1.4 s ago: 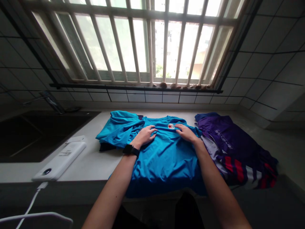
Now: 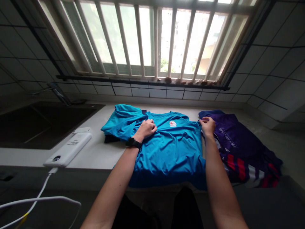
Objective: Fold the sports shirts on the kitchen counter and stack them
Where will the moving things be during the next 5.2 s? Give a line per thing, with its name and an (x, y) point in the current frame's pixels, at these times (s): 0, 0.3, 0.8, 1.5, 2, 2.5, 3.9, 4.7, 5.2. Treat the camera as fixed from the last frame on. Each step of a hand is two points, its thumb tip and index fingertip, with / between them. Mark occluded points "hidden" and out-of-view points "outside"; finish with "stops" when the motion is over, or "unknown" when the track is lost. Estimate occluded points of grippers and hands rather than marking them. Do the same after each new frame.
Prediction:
right hand: (199, 121)/(203, 119) (203, 119)/(208, 115) (194, 125)/(191, 118) (185, 132)/(178, 126) (190, 129)/(185, 124) (196, 128)/(195, 122) (202, 122)/(199, 119) (224, 135)/(220, 132) outside

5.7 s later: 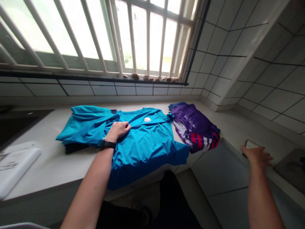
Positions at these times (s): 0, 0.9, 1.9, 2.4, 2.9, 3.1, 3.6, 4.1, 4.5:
left hand: (130, 126)/(127, 129) (106, 122)/(98, 121) (131, 124)/(132, 119) (127, 121)/(125, 119) (133, 132)/(132, 134) (122, 125)/(120, 128) (99, 117)/(102, 116) (108, 125)/(108, 125) (120, 134)/(121, 134)
right hand: (238, 145)/(262, 145) (164, 117)/(164, 111) (153, 122)/(151, 121) (154, 120)/(151, 119) (151, 122)/(149, 121) (153, 117)/(151, 117) (152, 120)/(151, 120) stops

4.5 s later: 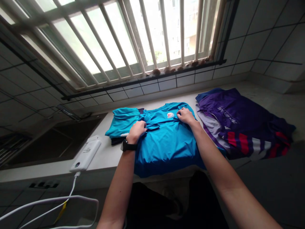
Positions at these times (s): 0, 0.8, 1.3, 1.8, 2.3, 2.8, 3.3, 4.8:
bright blue sports shirt with white print: (166, 139) (167, 138) (167, 138) (168, 140) (167, 140) (166, 138) (169, 139) (168, 147)
left hand: (146, 130)/(147, 130) (150, 118)/(149, 123) (143, 117)/(145, 117) (146, 115)/(147, 119) (141, 120)/(145, 118) (136, 114)/(138, 113) (146, 122)/(146, 117) (144, 140)/(146, 135)
right hand: (178, 114)/(177, 115) (178, 114)/(177, 115) (183, 111)/(183, 113) (180, 113)/(182, 111) (173, 112)/(177, 114) (176, 114)/(177, 111) (183, 109)/(181, 107) (185, 132)/(182, 124)

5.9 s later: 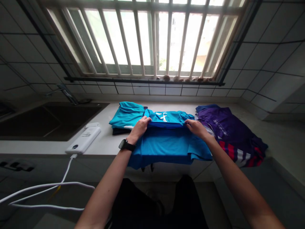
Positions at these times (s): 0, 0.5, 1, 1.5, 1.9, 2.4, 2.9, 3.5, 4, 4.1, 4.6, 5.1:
bright blue sports shirt with white print: (168, 137) (166, 138) (168, 138) (171, 139) (169, 139) (168, 134) (169, 135) (169, 132) (171, 136) (171, 132) (169, 128) (169, 128)
left hand: (148, 121)/(153, 122) (155, 161)/(157, 156) (137, 140)/(142, 138) (148, 105)/(154, 105) (152, 130)/(143, 126) (140, 117)/(142, 113) (153, 139)/(152, 136) (157, 159)/(161, 142) (139, 150)/(148, 142) (143, 135)/(147, 127) (158, 127)/(158, 123) (158, 129)/(161, 126)
right hand: (186, 124)/(182, 123) (199, 157)/(199, 159) (184, 133)/(182, 128) (186, 141)/(189, 146) (177, 121)/(179, 119) (185, 114)/(185, 113) (178, 123)/(177, 119) (188, 158)/(182, 144) (203, 153)/(192, 147) (201, 140)/(191, 131) (174, 128)/(175, 122) (171, 118)/(168, 116)

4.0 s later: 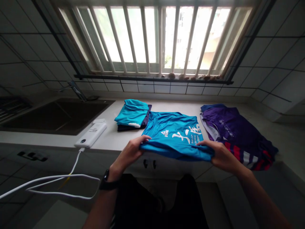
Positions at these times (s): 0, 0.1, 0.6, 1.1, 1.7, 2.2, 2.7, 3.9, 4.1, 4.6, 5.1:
bright blue sports shirt with white print: (174, 135) (175, 131) (173, 126) (172, 126) (171, 125) (173, 133) (178, 135) (180, 121) (179, 126) (174, 132) (133, 107)
left hand: (143, 147)/(151, 140) (147, 133)/(150, 125) (161, 126)/(162, 121) (161, 128)/(165, 124) (160, 120)/(159, 115) (170, 135)/(165, 133) (163, 155)/(171, 142) (172, 120)/(167, 118) (168, 125)/(162, 124) (164, 127)/(163, 126) (126, 101)/(122, 95)
right hand: (207, 153)/(195, 147) (205, 140)/(194, 131) (178, 127)/(178, 121) (175, 117)/(172, 114) (185, 118)/(186, 116) (187, 120)/(181, 116) (188, 163)/(177, 148) (184, 120)/(189, 116) (185, 119)/(189, 123) (173, 126)/(173, 125) (142, 108)/(146, 99)

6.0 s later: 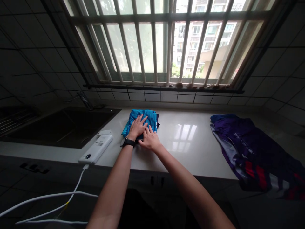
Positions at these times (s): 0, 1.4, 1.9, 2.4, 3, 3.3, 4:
purple sports shirt with red and white stripes: (255, 155) (254, 153) (201, 151) (192, 151) (198, 160) (200, 171) (186, 179)
left hand: (146, 123)/(147, 117) (171, 134)/(175, 131) (177, 141)/(176, 135) (144, 145)/(147, 146) (145, 166)/(145, 161) (155, 197)/(155, 187) (175, 128)/(173, 121)
right hand: (138, 141)/(142, 127) (257, 120)/(254, 121) (187, 107)/(187, 113) (184, 164)/(183, 149) (169, 180)/(168, 182) (177, 183)/(180, 186) (181, 139)/(174, 137)

